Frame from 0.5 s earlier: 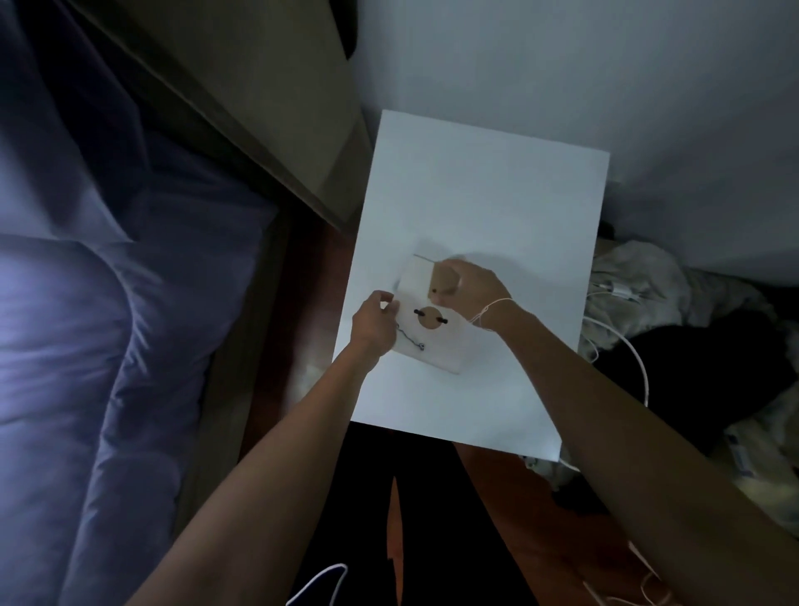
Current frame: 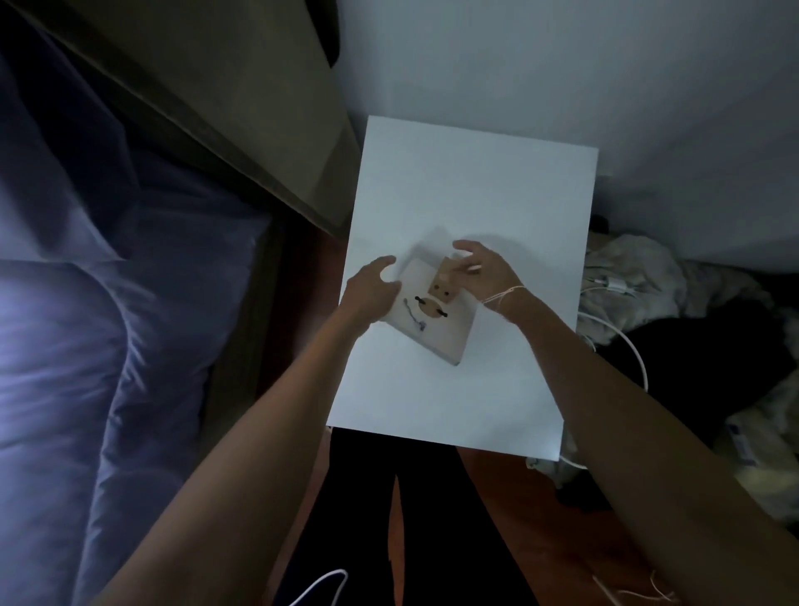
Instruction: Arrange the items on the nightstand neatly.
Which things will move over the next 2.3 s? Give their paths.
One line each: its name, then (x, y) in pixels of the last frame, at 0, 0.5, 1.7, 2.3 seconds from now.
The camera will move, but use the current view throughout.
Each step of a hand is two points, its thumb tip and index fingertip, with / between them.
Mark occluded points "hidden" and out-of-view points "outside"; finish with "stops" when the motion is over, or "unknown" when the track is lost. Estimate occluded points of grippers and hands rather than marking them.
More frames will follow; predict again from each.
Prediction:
white acrylic picture frame with cartoon drawing: (431, 309) (459, 265) (483, 147) (477, 146)
left hand: (395, 279)/(395, 257) (417, 241)/(430, 247) (464, 190)/(445, 135) (442, 225)/(427, 160)
right hand: (446, 280)/(451, 248) (481, 300)/(482, 283) (503, 216)/(533, 157) (493, 242)/(517, 187)

